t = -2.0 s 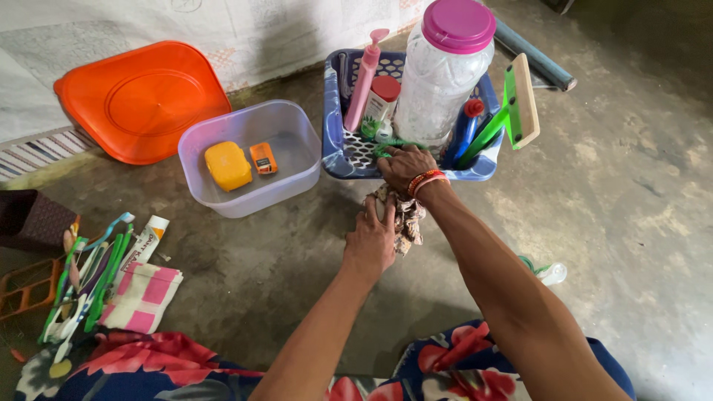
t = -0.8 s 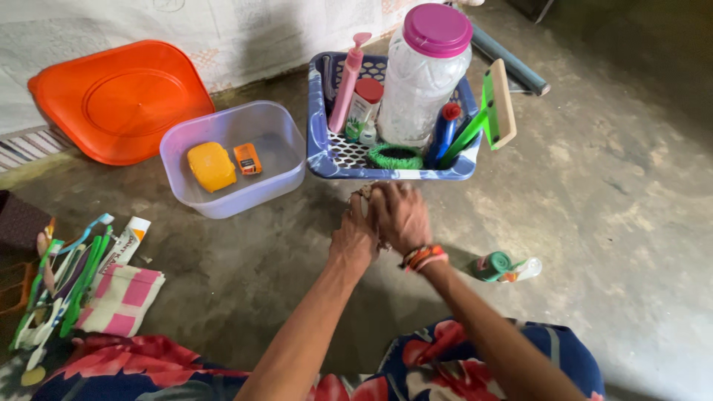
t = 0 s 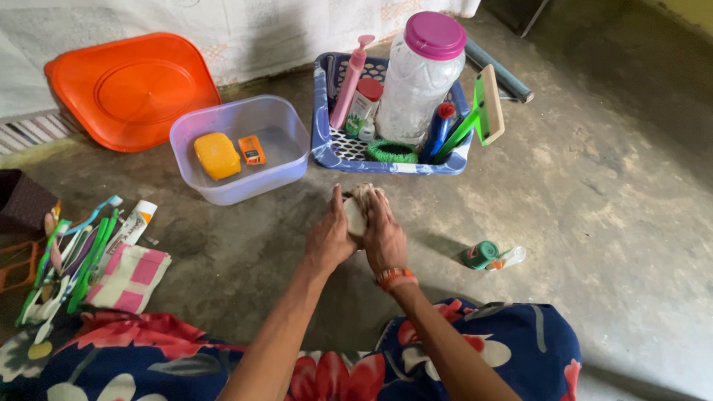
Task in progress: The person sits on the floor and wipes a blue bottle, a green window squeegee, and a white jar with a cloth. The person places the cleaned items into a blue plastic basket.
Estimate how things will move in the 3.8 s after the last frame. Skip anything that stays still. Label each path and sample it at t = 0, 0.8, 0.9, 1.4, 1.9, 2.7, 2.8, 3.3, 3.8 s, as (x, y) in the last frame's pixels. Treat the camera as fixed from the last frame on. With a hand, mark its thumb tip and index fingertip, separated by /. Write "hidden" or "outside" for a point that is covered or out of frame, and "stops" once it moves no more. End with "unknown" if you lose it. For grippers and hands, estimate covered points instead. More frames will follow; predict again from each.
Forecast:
white jar with yellow label: (353, 217) (346, 241) (335, 241) (324, 241) (329, 237) (355, 225) (345, 232) (344, 237) (332, 239)
brown patterned cloth: (367, 204) (365, 239) (358, 248) (358, 226) (373, 227) (398, 231) (396, 228) (386, 234) (376, 231)
left hand: (366, 240)/(333, 183) (352, 263)/(331, 208) (341, 263)/(321, 216) (340, 245)/(299, 205) (332, 220)/(310, 206) (335, 209)/(280, 149) (355, 250)/(307, 143) (361, 258)/(353, 179) (338, 258)/(319, 171)
right hand: (369, 214)/(372, 191) (372, 232)/(371, 223) (363, 243)/(361, 229) (376, 224)/(342, 203) (391, 239)/(374, 198) (406, 221)/(357, 212) (403, 224)/(359, 214) (397, 228)/(349, 220) (385, 230)/(339, 223)

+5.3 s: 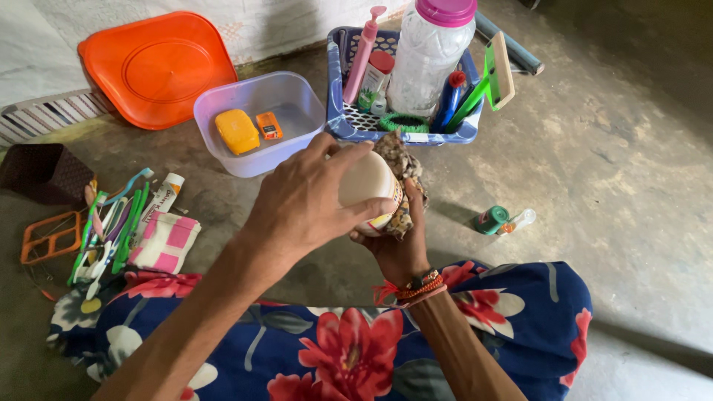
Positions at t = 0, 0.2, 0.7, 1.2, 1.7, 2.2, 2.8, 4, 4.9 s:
white jar with yellow label: (371, 192) (369, 199) (370, 193) (372, 187) (385, 202) (381, 216) (392, 224) hidden (331, 209)
brown patterned cloth: (402, 178) (408, 185) (408, 183) (413, 178) (403, 195) (413, 222) (419, 230) (328, 204) (349, 226)
left hand: (388, 209)/(362, 148) (365, 232)/(383, 135) (381, 209)/(369, 142) (361, 116)/(308, 46) (412, 193)/(405, 152) (372, 260)/(408, 188) (403, 241)/(395, 186) (333, 218)/(325, 192) (345, 223)/(325, 193)
right hand: (414, 183)/(369, 181) (416, 187)/(371, 186) (416, 188)/(375, 181) (419, 180)/(378, 179) (413, 182)/(373, 183) (405, 192)/(373, 192) (410, 208)/(383, 210) (317, 223)/(323, 192) (337, 168)/(339, 170)

